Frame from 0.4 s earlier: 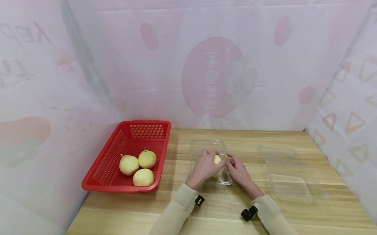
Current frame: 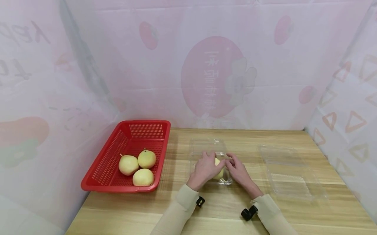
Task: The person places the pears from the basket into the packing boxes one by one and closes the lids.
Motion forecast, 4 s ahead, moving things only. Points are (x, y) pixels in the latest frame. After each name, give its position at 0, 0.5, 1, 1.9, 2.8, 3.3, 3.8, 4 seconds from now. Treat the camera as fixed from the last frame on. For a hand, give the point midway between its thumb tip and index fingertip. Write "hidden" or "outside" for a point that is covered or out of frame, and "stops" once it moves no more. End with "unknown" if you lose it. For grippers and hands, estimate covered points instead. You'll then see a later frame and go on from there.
left hand: (215, 159) (211, 159) (212, 159) (208, 157) (201, 152) (195, 144) (181, 138) (176, 137)

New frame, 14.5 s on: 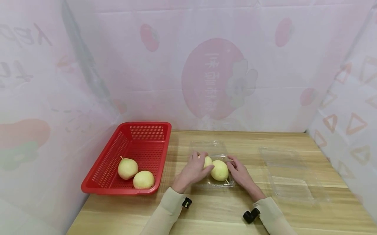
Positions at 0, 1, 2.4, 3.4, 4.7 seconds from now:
left hand: (205, 161) (206, 164) (187, 151) stops

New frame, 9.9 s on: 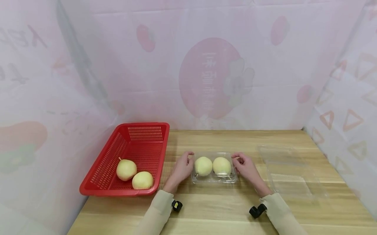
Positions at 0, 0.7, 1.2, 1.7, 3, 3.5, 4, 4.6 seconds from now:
left hand: (189, 155) (189, 161) (190, 166) (190, 169) stops
right hand: (226, 159) (227, 162) (228, 166) (228, 168) (227, 172) stops

